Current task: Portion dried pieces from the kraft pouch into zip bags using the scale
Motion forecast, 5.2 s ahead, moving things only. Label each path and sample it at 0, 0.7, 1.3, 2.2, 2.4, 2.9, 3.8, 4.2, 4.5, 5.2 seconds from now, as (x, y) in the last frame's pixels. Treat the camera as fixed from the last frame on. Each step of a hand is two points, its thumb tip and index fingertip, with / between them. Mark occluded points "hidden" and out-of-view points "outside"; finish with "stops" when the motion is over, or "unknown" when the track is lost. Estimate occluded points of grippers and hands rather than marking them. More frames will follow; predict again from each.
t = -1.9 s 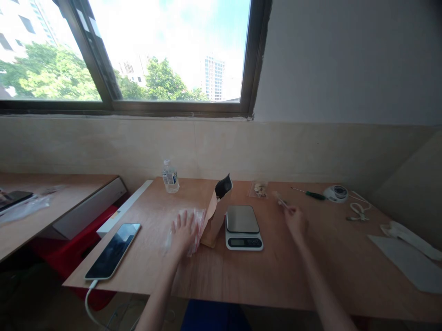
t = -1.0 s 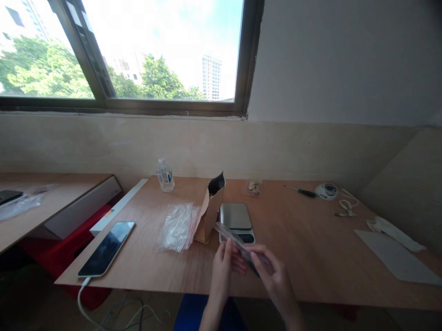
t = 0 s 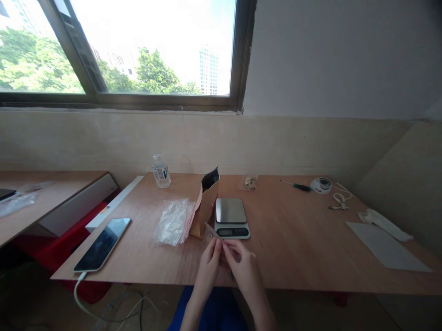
clear zip bag with red seal: (217, 239) (240, 225) (218, 218) (217, 217) (217, 217) (215, 216) (217, 217) (217, 217) (217, 217) (220, 219)
bunch of brown dried pieces: hidden hidden hidden (230, 217) (231, 215) (230, 196) (208, 179) (212, 174) (211, 176) hidden
left hand: (222, 242)/(226, 247) (231, 251)/(235, 259) (225, 227)/(219, 220) (223, 228)/(222, 221) (221, 228)/(220, 220) (218, 227)/(217, 219) stops
right hand: (225, 245)/(221, 244) (257, 205)/(254, 206) (235, 215)/(231, 214) (229, 220)/(221, 220) (231, 218)/(224, 216) (236, 197)/(230, 193) (217, 175)/(210, 178) (218, 172)/(207, 171) (219, 172)/(206, 169) (229, 230)/(221, 223)

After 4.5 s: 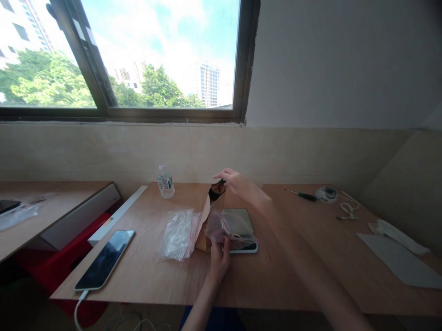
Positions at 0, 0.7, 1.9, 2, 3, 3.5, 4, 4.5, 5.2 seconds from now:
clear zip bag with red seal: (224, 228) (227, 231) (235, 222) (235, 221) (230, 220) (236, 228) (235, 226) (237, 232) (244, 234)
bunch of dark dried pieces: hidden (231, 231) (227, 178) (224, 181) hidden hidden hidden hidden hidden
small brown dried piece: hidden hidden hidden hidden hidden (235, 231) (242, 183) hidden hidden
right hand: (226, 183)/(213, 180) (238, 243)/(229, 235) (229, 181)/(222, 174) (227, 182)/(219, 174) (245, 219)/(244, 223) (232, 234)/(227, 230) (243, 184)/(243, 183) (241, 203)/(236, 201) (255, 206)/(252, 213)

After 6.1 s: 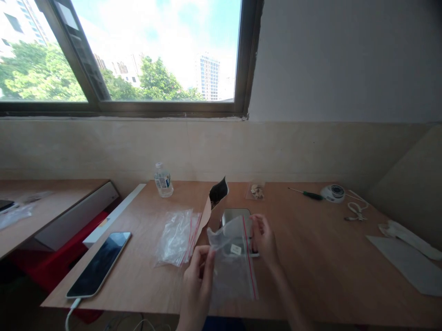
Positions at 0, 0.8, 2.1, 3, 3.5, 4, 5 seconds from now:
clear zip bag with red seal: (233, 259) (183, 234) (178, 236) stops
clear zip bag with red seal: (257, 191) (257, 191) (265, 264) (241, 257) (262, 247) (242, 241) (236, 245)
left hand: (214, 255)/(215, 259) (178, 224)/(174, 216) (256, 271)/(252, 269) (249, 252)/(248, 261) (251, 265)/(250, 275) (253, 265)/(246, 243) (235, 253)/(236, 248)
right hand: (255, 219)/(251, 218) (260, 197)/(257, 192) (267, 246)/(256, 244) (255, 260)/(250, 261) (290, 229)/(288, 229) (264, 232)/(260, 225) (251, 248)/(246, 232)

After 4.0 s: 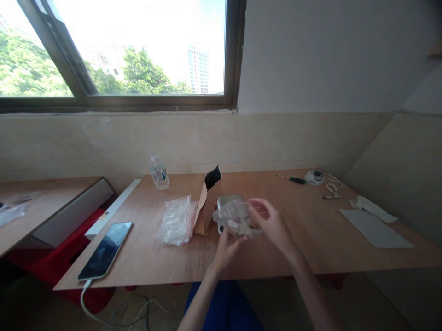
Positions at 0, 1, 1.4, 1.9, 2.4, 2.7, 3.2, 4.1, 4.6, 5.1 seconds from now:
clear zip bag with red seal: (235, 218) (230, 222) (227, 220) (226, 219) stops
bunch of tan dried pieces: hidden (244, 217) (251, 192) (216, 166) (218, 166) (214, 177) (213, 178) (213, 178) hidden hidden
bunch of pale dried pieces: hidden hidden hidden hidden hidden hidden hidden (235, 200) (214, 177) (213, 180)
left hand: (245, 237)/(239, 221) (229, 231)/(230, 227) (230, 228)/(227, 225) (229, 227)/(226, 223) (229, 227)/(227, 225) (229, 227)/(227, 225) (229, 227)/(227, 225) (226, 226)/(226, 221) (227, 226)/(225, 220) (227, 226)/(227, 223)
right hand: (252, 207)/(250, 203) (242, 222)/(238, 211) (254, 195)/(251, 188) (220, 171)/(217, 161) (218, 169)/(216, 159) (217, 175)/(213, 175) (225, 170)/(224, 174) (240, 201)/(235, 197) (222, 175)/(216, 181) (223, 179)/(216, 179)

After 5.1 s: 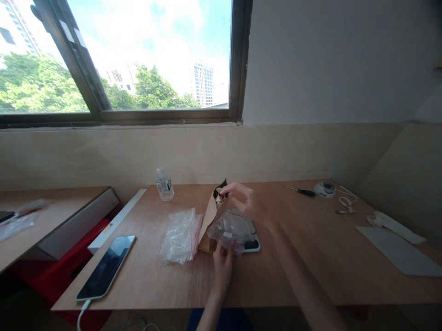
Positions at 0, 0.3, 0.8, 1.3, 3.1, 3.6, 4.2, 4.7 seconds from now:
clear zip bag with red seal: (231, 232) (231, 232) (240, 243) (199, 259) (180, 240) (180, 244) stops
brown kraft pouch: (211, 215) (211, 215) (211, 215) (211, 215) (217, 194) (210, 200) (202, 207) (202, 207)
left hand: (233, 243)/(233, 239) (235, 244)/(232, 233) (230, 237)/(230, 234) (184, 244)/(188, 244) (194, 234)/(189, 224) (191, 235)/(189, 225) (187, 239)/(188, 236) (187, 237)/(187, 227)
right hand: (230, 194)/(222, 194) (244, 210)/(240, 199) (242, 218)/(237, 221) (244, 217)/(234, 219) (235, 178)/(228, 179) unknown

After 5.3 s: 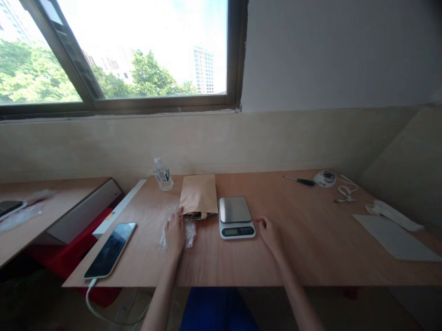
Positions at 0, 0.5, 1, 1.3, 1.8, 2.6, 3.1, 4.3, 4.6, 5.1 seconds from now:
tan dried piece with dark tip: hidden hidden hidden hidden hidden hidden (201, 216) (232, 210) (233, 206) (235, 209)
left hand: (182, 217)/(182, 208) (178, 217)/(178, 208) (179, 218)/(179, 209) (179, 218)/(179, 208) (180, 218)/(178, 209) (181, 218)/(181, 214) (202, 221)/(192, 223) (229, 218)/(226, 214) (230, 210)/(228, 205) (191, 219)/(183, 216)
right hand: (262, 221)/(256, 221) (262, 222)/(257, 222) (262, 221)/(256, 219) (253, 232)/(243, 230) (252, 232)/(243, 235) (285, 220)/(283, 218) stops

